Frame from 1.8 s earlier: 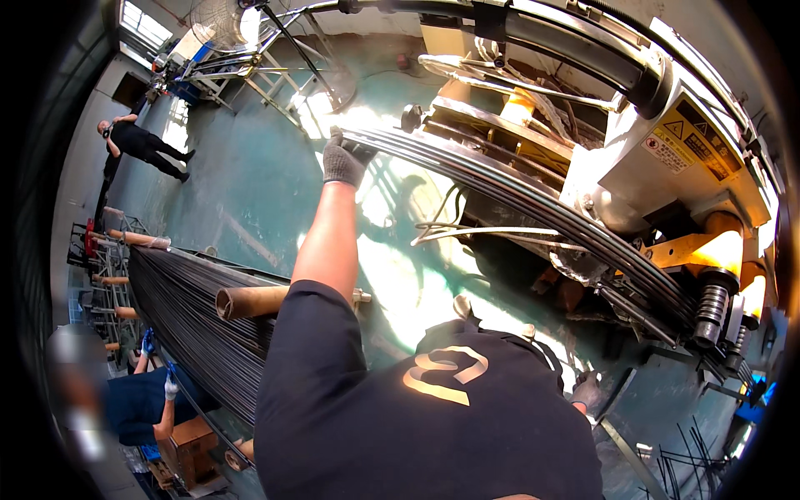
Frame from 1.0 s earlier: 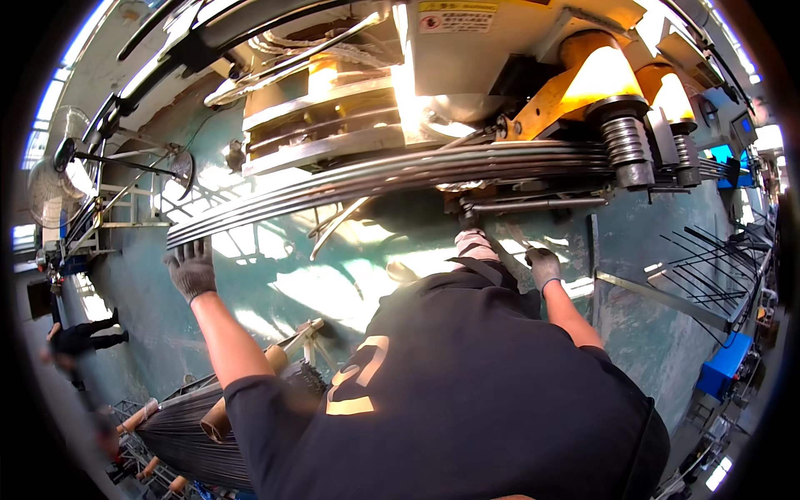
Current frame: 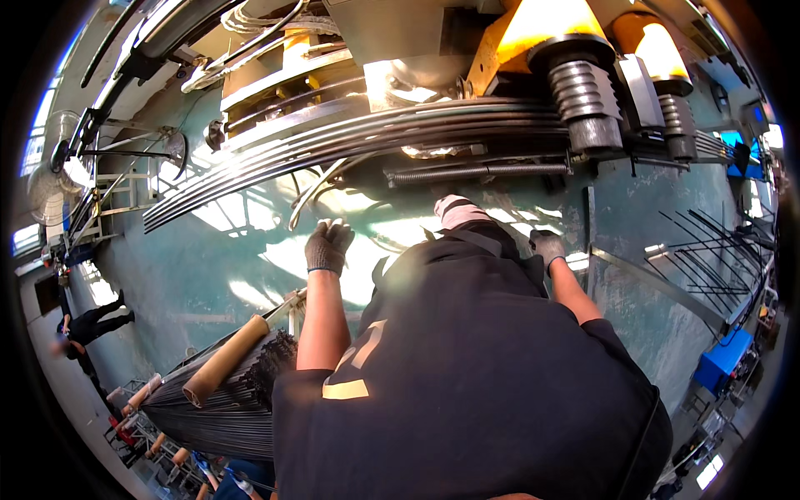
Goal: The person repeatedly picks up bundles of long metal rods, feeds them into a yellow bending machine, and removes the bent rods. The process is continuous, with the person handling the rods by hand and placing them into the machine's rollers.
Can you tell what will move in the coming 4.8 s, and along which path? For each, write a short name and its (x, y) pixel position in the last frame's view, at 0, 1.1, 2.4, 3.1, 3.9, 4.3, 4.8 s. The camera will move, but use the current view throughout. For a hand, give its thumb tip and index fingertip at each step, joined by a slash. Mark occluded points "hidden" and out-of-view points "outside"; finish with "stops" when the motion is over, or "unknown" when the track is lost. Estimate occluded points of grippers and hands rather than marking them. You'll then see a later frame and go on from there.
bundle of black metal rods: (431, 124) (510, 107) (525, 94) (558, 125) (559, 124) (560, 127) (549, 118)
left hand: (322, 224)/(330, 222) (295, 175)/(325, 162) unknown
right hand: (533, 237)/(534, 241) (620, 143)/(612, 130) (595, 94)/(593, 90) (600, 96)/(596, 97) (599, 98)/(598, 92) (591, 102)/(601, 94) (591, 97)/(584, 95)

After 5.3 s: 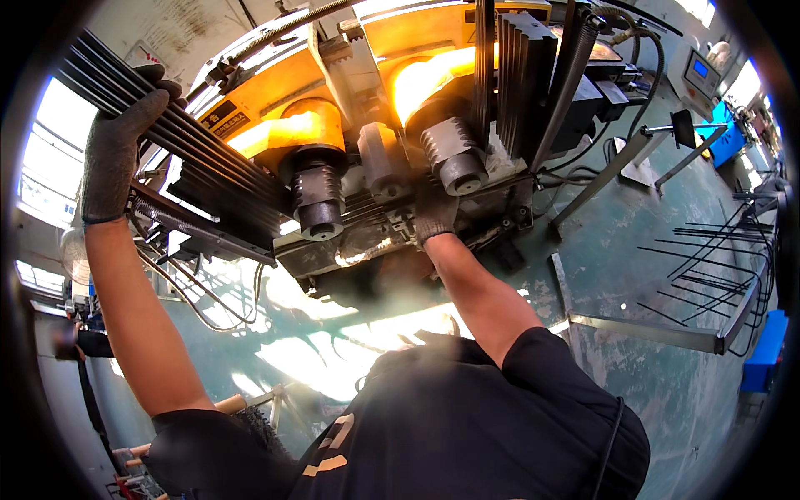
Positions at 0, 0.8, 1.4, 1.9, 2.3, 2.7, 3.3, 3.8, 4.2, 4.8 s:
bundle of black metal rods: (369, 210) (366, 210) (487, 382) (681, 275) hidden hidden hidden hidden hidden hidden
bundle of black metal rods: hidden hidden hidden hidden hidden (231, 499) (235, 499) (276, 478) (297, 404) (283, 293)
left hand: (160, 92)/(165, 72) (156, 97)/(162, 77) (201, 341)/(194, 308) (506, 381)/(507, 378) (444, 394)/(438, 385) (321, 463)/(324, 460) (237, 485)/(237, 476) (218, 478)/(218, 470) (214, 400)/(216, 393) (162, 309)/(165, 300)
right hand: (412, 177)/(420, 175) (403, 181)/(419, 182) (577, 304)/(568, 308) (735, 331)/(739, 330) (677, 289)/(687, 282) (483, 386)/(486, 374) (294, 466)/(289, 458) (476, 371)/(467, 367) (459, 343)/(446, 325) (481, 224)/(479, 215)

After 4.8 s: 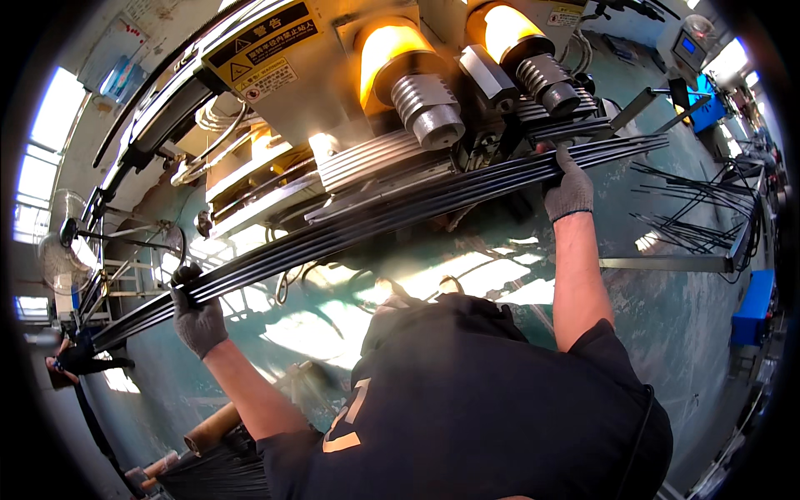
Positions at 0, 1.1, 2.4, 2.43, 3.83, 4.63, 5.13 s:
bundle of black metal rods: (394, 212) (377, 152) (315, 190) (307, 190) (239, 227) (415, 201) (415, 201)
left hand: (175, 289)/(178, 275) (255, 202)/(268, 189) (190, 253)/(196, 233) (184, 258)/(189, 238) (151, 280)/(152, 271) (168, 313)/(180, 301) (299, 258)/(308, 262)
right hand: (557, 147)/(551, 141) (489, 114)/(505, 116) (520, 187)/(519, 188) (521, 192)/(518, 194) (458, 252)/(452, 264) (448, 255)/(450, 256) (471, 228)/(477, 229)

